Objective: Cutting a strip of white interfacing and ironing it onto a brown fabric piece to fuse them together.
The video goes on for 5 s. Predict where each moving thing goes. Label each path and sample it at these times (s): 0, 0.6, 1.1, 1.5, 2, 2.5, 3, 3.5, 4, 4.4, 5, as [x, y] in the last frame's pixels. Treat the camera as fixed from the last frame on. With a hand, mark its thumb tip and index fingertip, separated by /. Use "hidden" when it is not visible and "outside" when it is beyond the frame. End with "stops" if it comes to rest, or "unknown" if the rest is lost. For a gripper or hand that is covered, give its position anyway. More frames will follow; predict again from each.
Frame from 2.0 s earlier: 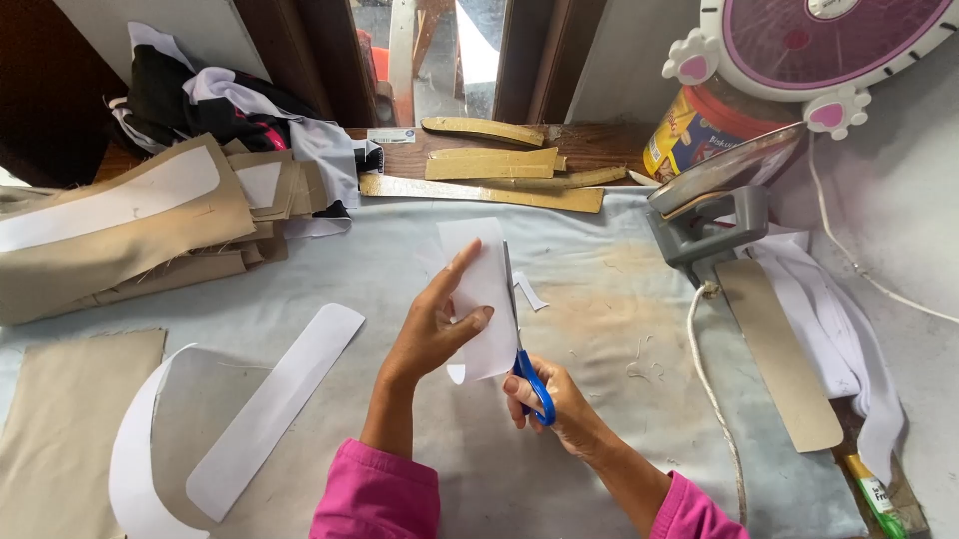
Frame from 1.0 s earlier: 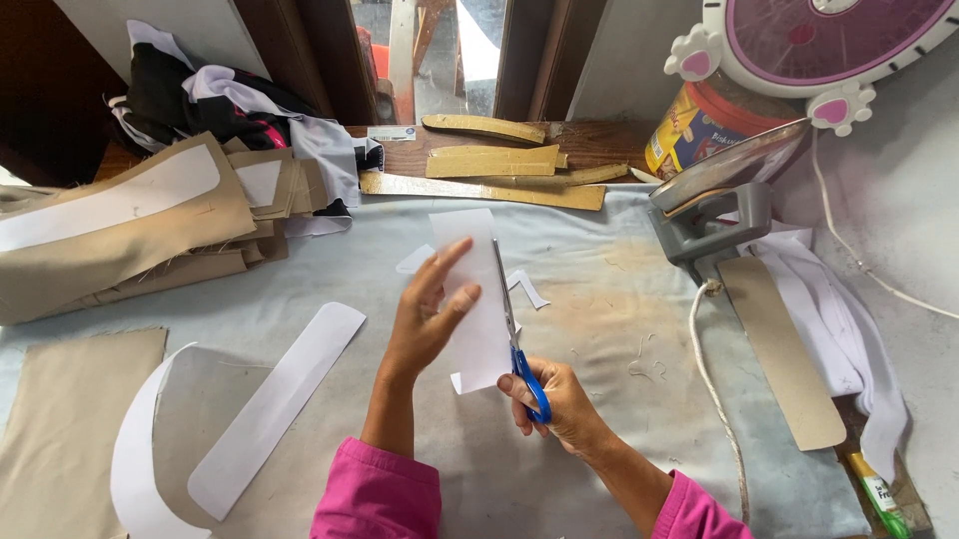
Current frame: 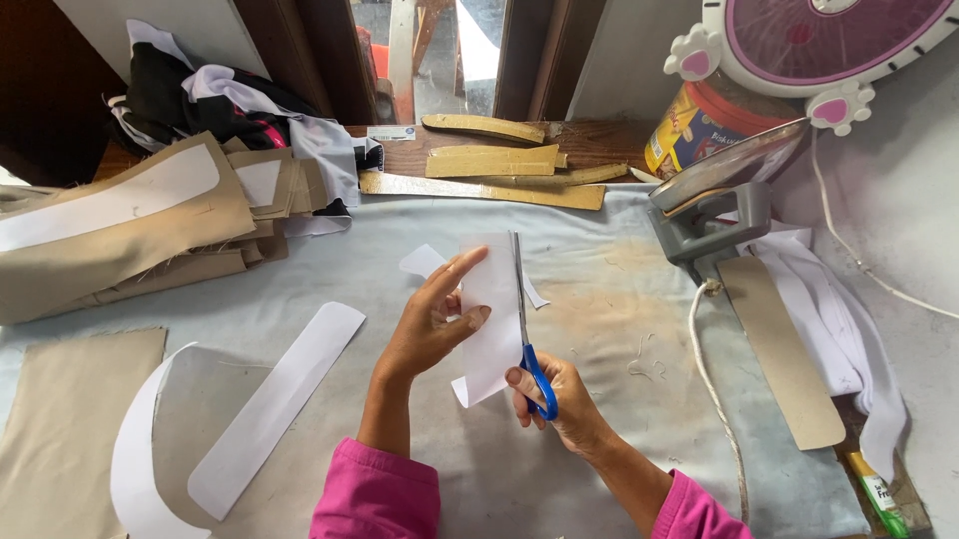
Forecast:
blue-handled scissors: [526, 341] [510, 347] [519, 339] [542, 320] [515, 340] [521, 332] [539, 324] [537, 328] [534, 328] [528, 331] [524, 332]
white interfacing strip: [490, 317] [451, 322] [447, 317] [500, 275] [453, 258] [458, 271] [482, 277] [479, 275] [475, 273] [459, 272] [453, 274]
left hand: [482, 311]/[487, 252] [432, 316]/[459, 258] [439, 296]/[455, 282] [494, 343]/[507, 314] [452, 275]/[472, 282] [469, 272]/[473, 256] [506, 284]/[512, 257] [498, 283]/[506, 254] [489, 280]/[502, 251] [478, 280]/[491, 254] [470, 280]/[486, 256]
right hand: [506, 372]/[507, 382] [501, 388]/[511, 400] [503, 373]/[519, 390] [524, 349]/[528, 370] [506, 381]/[522, 395] [508, 376]/[511, 380] [523, 360]/[519, 368] [517, 362]/[524, 375] [514, 365]/[520, 380] [511, 369]/[518, 383] [507, 372]/[523, 387]

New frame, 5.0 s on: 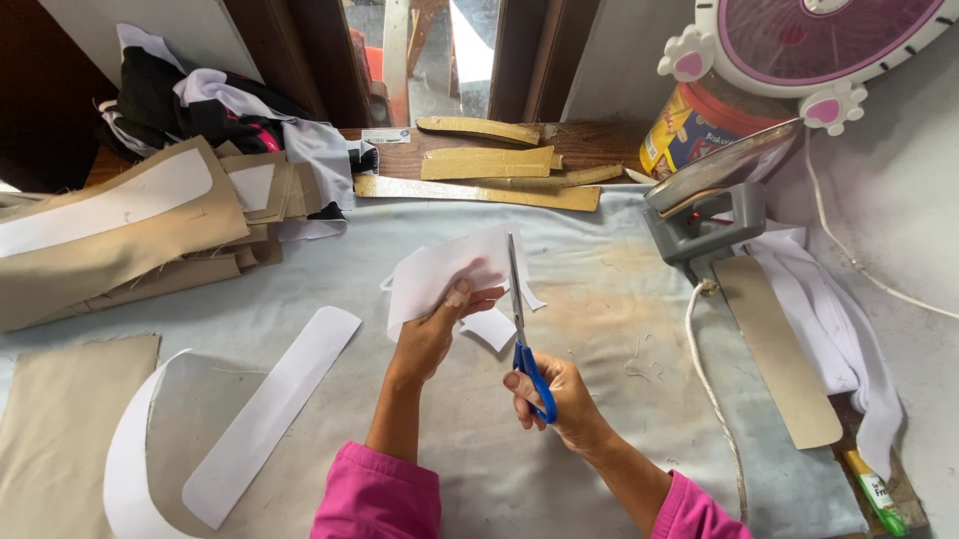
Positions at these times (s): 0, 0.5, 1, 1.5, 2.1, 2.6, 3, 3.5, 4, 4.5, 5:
blue-handled scissors: [520, 335] [525, 336] [526, 335] [584, 307] [619, 340] stops
white interfacing strip: [448, 279] [454, 282] [453, 282] [446, 381] [392, 450] [377, 456] [373, 466] [360, 460] [366, 472] stops
large white interfacing offcut: [482, 323] [482, 323] [482, 323] [482, 323] [482, 323] [433, 365] outside outside outside hidden hidden
small white interfacing scrap: [532, 296] [532, 296] [532, 296] [532, 296] [532, 296] [532, 296] [532, 296] [532, 296] [532, 296] [484, 328] outside
small white interfacing scrap: hidden hidden hidden [509, 304] [509, 304] [509, 304] [509, 304] [475, 350] [496, 389] outside outside
left hand: [465, 284]/[480, 260] [472, 289]/[488, 266] [471, 292]/[489, 270] [464, 420]/[455, 461] [430, 507]/[400, 534] [421, 504]/[395, 538] [409, 507]/[399, 538] [390, 499]/[387, 533] [396, 508]/outside [390, 511]/outside [392, 511]/outside
right hand: [503, 376]/[519, 390] [508, 372]/[516, 389] [509, 371]/[521, 388] [598, 360]/[602, 346] [460, 307]/[497, 268] [463, 334]/[452, 324] [512, 481]/[482, 466] [484, 354]/[476, 356] [482, 421]/[487, 379] [479, 327]/[491, 303] [552, 384]/[581, 344]

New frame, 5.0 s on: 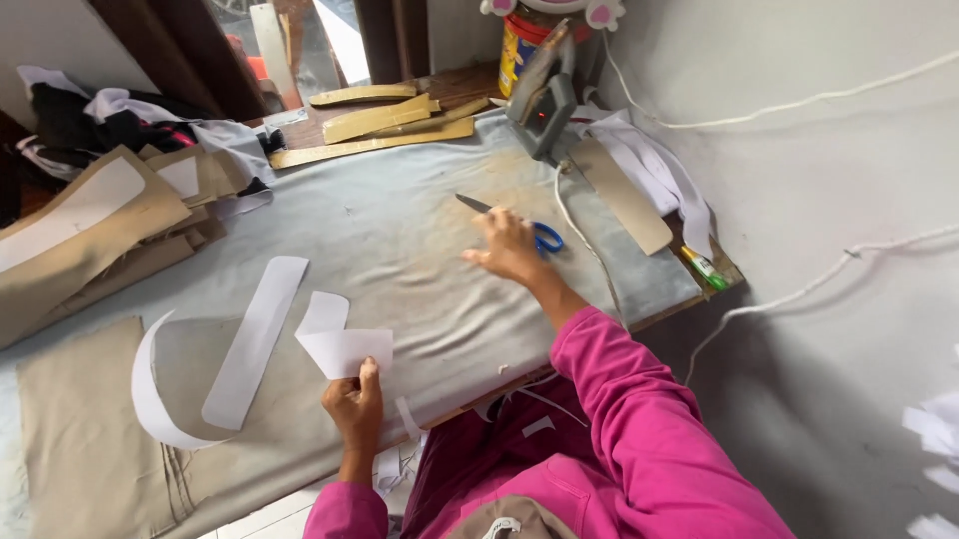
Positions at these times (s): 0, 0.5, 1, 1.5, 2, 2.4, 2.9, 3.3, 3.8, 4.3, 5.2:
blue-handled scissors: [517, 225] [513, 234] [610, 203] [656, 213] [561, 291] stops
white interfacing strip: [337, 343] [338, 344] [338, 343] [341, 338] [440, 314] [295, 298] [277, 313] stops
brown rectangular fabric piece: [93, 434] [93, 434] [93, 434] [93, 434] [93, 434] [93, 434] [93, 434] [83, 449] [94, 440] [89, 442] [415, 398]
left hand: [368, 362]/[361, 402] [368, 363]/[365, 403] [367, 365]/[368, 400] [384, 361]/[377, 396] [450, 382]/[434, 388] [188, 483]/[126, 494] [174, 478]/[158, 474] [146, 513]/[157, 500] [161, 514]/[169, 514] [161, 505]/[157, 514] [406, 352]/[404, 336]
right hand: [464, 257]/[477, 222] [516, 239]/[521, 218] [615, 211]/[625, 197] [617, 181]/[624, 166] [436, 305]/[430, 288] [292, 279]/[287, 263] [350, 382]/[347, 363] [416, 390]/[410, 393] [423, 366]/[413, 371] [425, 360]/[415, 366] [411, 377]/[402, 336]

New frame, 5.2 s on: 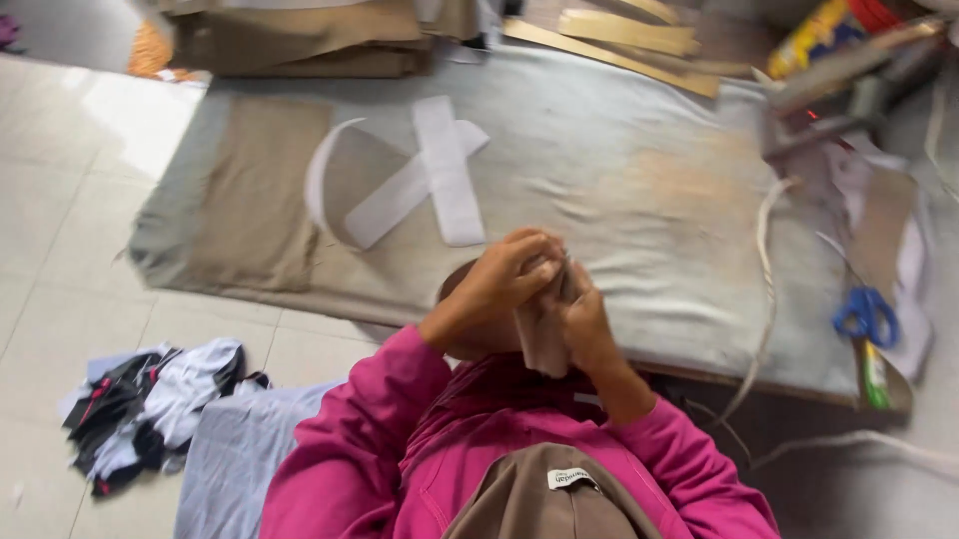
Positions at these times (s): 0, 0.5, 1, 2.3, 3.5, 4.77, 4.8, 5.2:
brown rectangular fabric piece: [524, 314] [605, 267] [627, 272] [640, 258] [618, 240] [608, 240] [608, 240] [604, 231]
left hand: [557, 271]/[562, 256] [493, 271]/[494, 262] [514, 260]/[505, 259] [526, 276]/[537, 260] [507, 216]/[506, 195] [508, 271]/[512, 257] [511, 270]/[514, 254] [516, 215]/[512, 215]
right hand: [535, 295]/[546, 255] [694, 282]/[715, 272] [709, 341]/[728, 315] [708, 357]/[703, 342] [736, 243]/[720, 250] [728, 265]/[710, 265] [726, 262]/[708, 264] [696, 250]/[696, 249]

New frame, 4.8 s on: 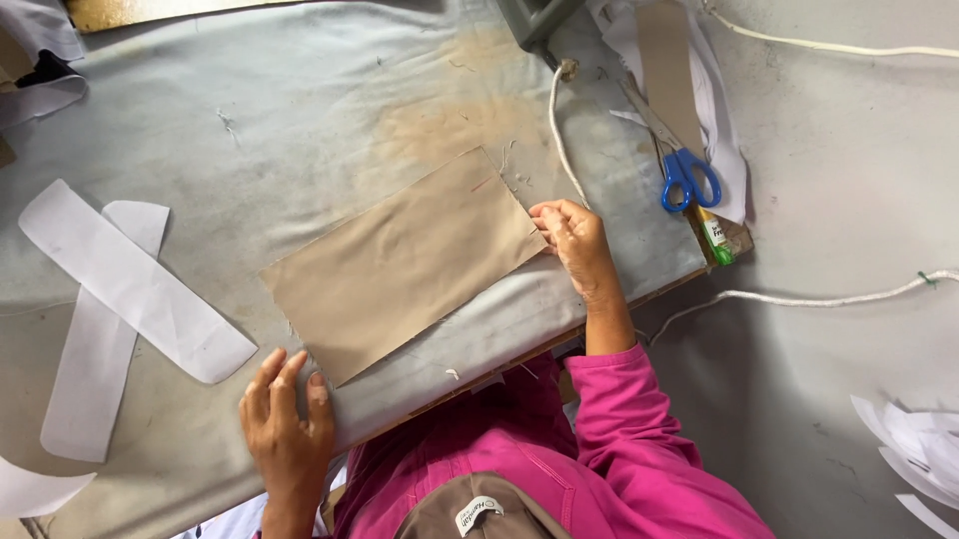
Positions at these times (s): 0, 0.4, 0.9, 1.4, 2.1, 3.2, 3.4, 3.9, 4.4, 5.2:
brown rectangular fabric piece: [406, 265] [399, 253] [388, 197] [350, 199] [366, 212] [386, 222] [384, 221] [373, 218] [362, 213] [387, 195]
left hand: [310, 378]/[302, 358] [283, 291]/[275, 295] [320, 180]/[343, 160] [307, 165]/[364, 167] [324, 169]/[365, 164] [95, 205]/[99, 165] [92, 213]/[99, 167] [96, 208]/[106, 174] stops
right hand: [544, 211]/[529, 217] [511, 203]/[512, 198] [482, 126]/[483, 131] [372, 207]/[363, 215] [414, 161]/[414, 158] [440, 157]/[442, 161] [444, 153]/[443, 165] [438, 153]/[443, 172] [426, 151]/[426, 161] [523, 119]/[514, 93]

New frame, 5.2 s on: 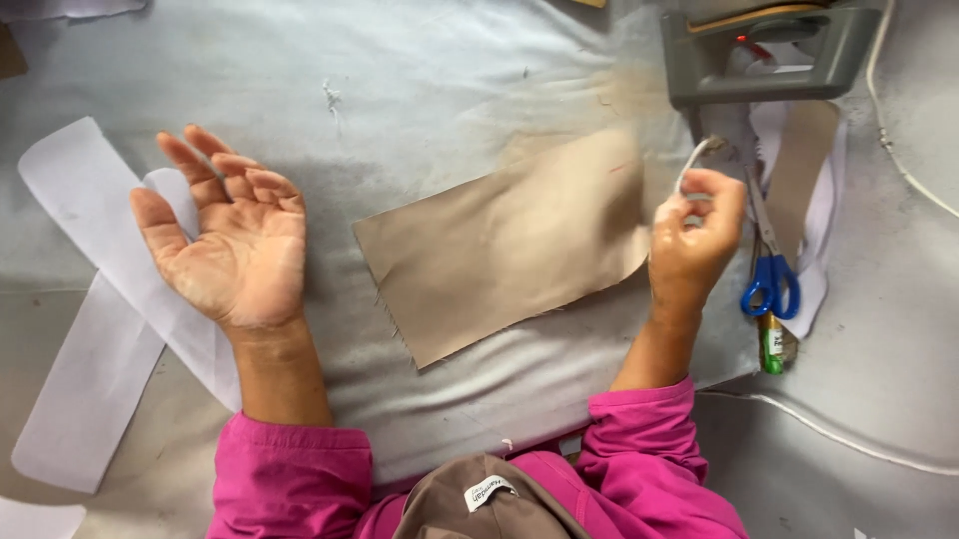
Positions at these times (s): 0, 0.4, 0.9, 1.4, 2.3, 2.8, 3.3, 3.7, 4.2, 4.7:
brown rectangular fabric piece: [502, 244] [504, 245] [498, 243] [505, 242] [534, 208] [531, 228] [514, 262] [520, 264] outside [596, 509]
left hand: [146, 194]/[167, 146] [146, 194]/[168, 147] [157, 186]/[174, 144] [152, 191]/[171, 143] [151, 185]/[172, 143] [157, 182]/[176, 142] [434, 334]/[406, 292] [407, 337]/[388, 346] outside [411, 491]/[403, 416]
right hand: [683, 209]/[688, 180] [455, 380]/[440, 357] [458, 352]/[464, 357] [461, 340]/[460, 338] [595, 202]/[570, 187] [670, 185]/[585, 211] [630, 253]/[655, 246] [631, 246]/[640, 252] [563, 527]/[530, 497] [752, 365]/[764, 352]

